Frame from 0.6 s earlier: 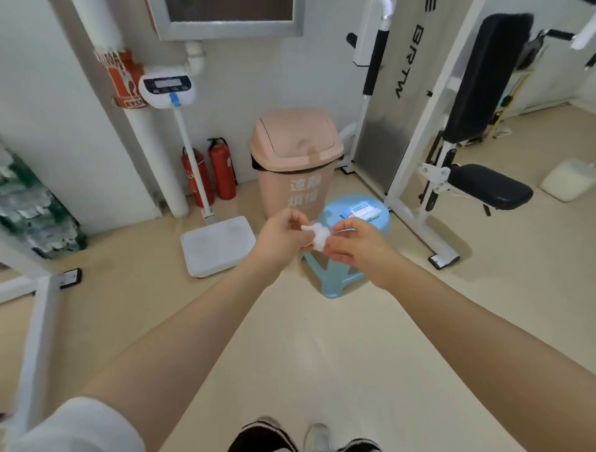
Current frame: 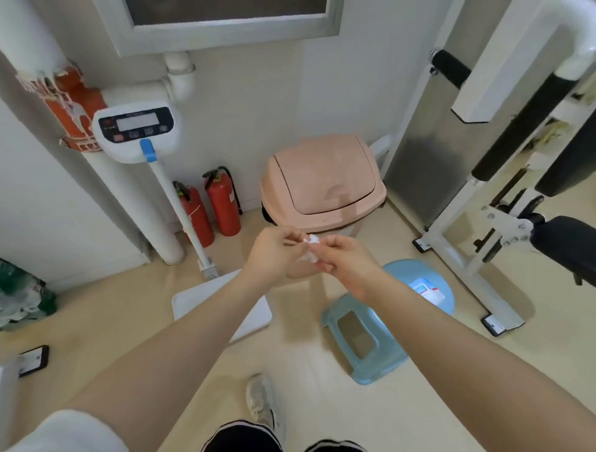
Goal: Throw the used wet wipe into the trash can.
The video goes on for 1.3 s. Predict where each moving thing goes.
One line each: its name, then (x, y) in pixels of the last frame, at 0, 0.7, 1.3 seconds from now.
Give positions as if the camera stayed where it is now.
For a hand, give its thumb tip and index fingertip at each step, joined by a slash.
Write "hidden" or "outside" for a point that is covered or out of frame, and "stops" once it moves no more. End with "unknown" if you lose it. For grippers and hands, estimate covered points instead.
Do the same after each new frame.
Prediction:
crumpled white wet wipe: (312, 246) (359, 185) (342, 197)
pink trash can swing lid: (325, 173) (319, 162) (315, 155)
left hand: (306, 243)/(310, 243) (320, 184)/(324, 179) (307, 189)/(309, 189)
right hand: (308, 245)/(311, 249) (361, 183)/(355, 183) (348, 198)/(348, 200)

